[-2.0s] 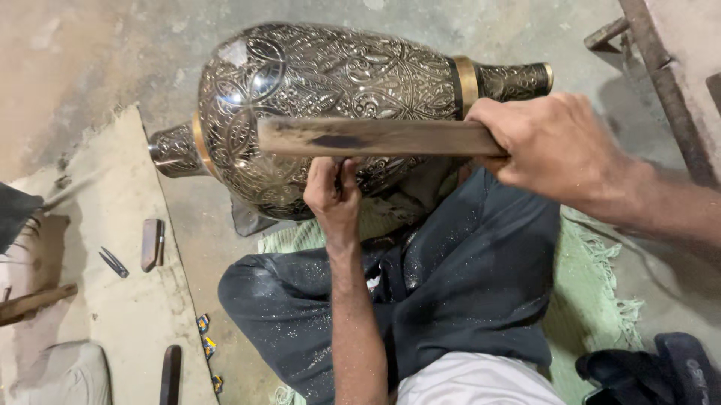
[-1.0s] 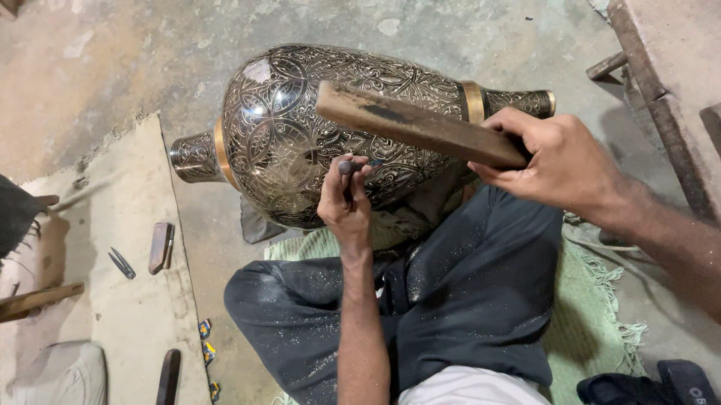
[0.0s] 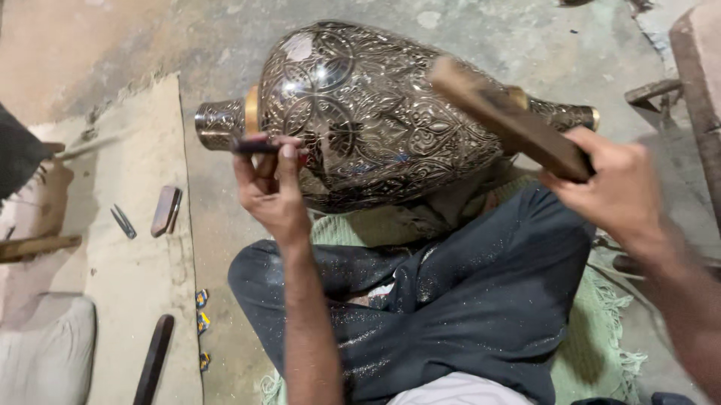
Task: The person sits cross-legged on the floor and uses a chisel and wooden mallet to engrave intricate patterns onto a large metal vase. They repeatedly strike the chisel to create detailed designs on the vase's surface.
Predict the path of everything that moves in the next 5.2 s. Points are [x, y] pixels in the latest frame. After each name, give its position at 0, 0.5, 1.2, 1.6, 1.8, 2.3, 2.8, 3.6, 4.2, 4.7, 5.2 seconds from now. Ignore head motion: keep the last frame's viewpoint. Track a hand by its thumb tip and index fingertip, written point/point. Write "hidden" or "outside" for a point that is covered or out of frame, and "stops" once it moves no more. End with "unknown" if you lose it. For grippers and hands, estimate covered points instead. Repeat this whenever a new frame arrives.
wooden mallet stick: [513, 119] [642, 185] [538, 191] [479, 189] [482, 181] [529, 188] [485, 179] [511, 180] [532, 198] [494, 152] [542, 187]
dark metal chisel: [266, 146] [372, 120] [430, 170] [428, 174] [429, 171] [425, 168] [424, 166] [421, 163] [411, 163] [408, 157] [401, 159]
left hand: [293, 153]/[271, 139] [373, 142]/[379, 109] [412, 157]/[444, 151] [404, 161]/[442, 156] [410, 162]/[438, 153] [407, 161]/[434, 150] [406, 166]/[432, 149] [404, 169]/[425, 146] [397, 166]/[411, 144] [392, 153]/[407, 143] [385, 155]/[402, 143]
right hand: [546, 170]/[555, 152] [554, 222]/[563, 223] [471, 242]/[481, 235] [456, 236]/[462, 231] [458, 238]/[465, 239] [461, 238]/[469, 230] [466, 230]/[474, 231] [466, 227]/[476, 228] [466, 219]/[475, 220] [470, 213]/[481, 214] [475, 214]/[484, 214]

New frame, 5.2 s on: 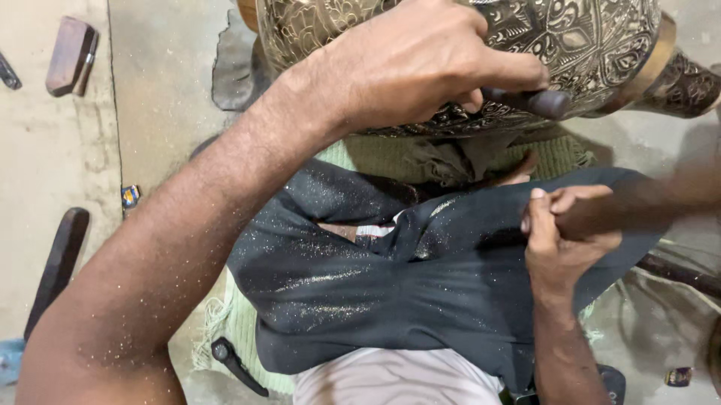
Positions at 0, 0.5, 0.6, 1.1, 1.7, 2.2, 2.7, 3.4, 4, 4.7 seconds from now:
wooden mallet stick: [653, 200] [638, 175] [640, 162] [654, 219] [665, 213] [634, 146] [642, 137] [672, 183] [595, 128] [708, 193]
dark metal chisel: [520, 99] [523, 101] [516, 102] [510, 111] [512, 106] [519, 98] [496, 105] [491, 109] [492, 109] outside
left hand: [493, 79]/[542, 71] [480, 80]/[529, 75] [479, 81]/[526, 77] [478, 95]/[525, 76] [473, 91]/[523, 72] [461, 80]/[523, 71] [447, 94]/[504, 73] [441, 98]/[496, 73] [432, 100]/[493, 80] outside
right hand: [533, 193]/[548, 200] [541, 189]/[558, 199] [543, 189]/[565, 198] [543, 188]/[561, 198] [552, 187]/[566, 195] [557, 183]/[572, 195] [555, 177]/[576, 189] [563, 188]/[581, 195] [565, 187]/[582, 184] [599, 202]/[613, 218]

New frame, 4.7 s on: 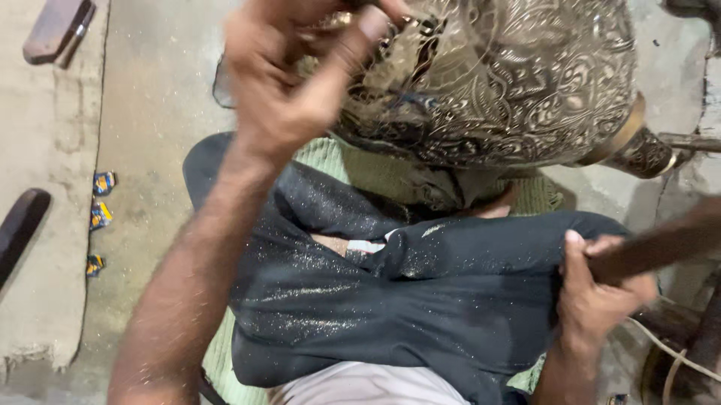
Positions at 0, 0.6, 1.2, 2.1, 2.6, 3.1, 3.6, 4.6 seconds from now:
wooden mallet stick: [665, 244] [700, 248] [638, 254] [605, 244] [600, 224] [553, 219] [602, 213] [557, 170]
dark metal chisel: [360, 9] [663, 59] [584, 149] [566, 156] [557, 150] [557, 150] [566, 141] [553, 119]
left hand: [380, 28]/[384, 14] [611, 80]/[693, 26] [557, 137]/[613, 135] [541, 145]/[594, 144] [532, 152]/[585, 141] [527, 151]/[574, 133] [535, 148]/[590, 122] [529, 125]/[575, 99]
right hand: [576, 244]/[587, 259] [593, 292]/[602, 276] [535, 285]/[561, 270] [516, 252]/[536, 256] [520, 252]/[540, 253] [522, 253]/[537, 253] [532, 247]/[548, 248] [547, 236]/[564, 234]

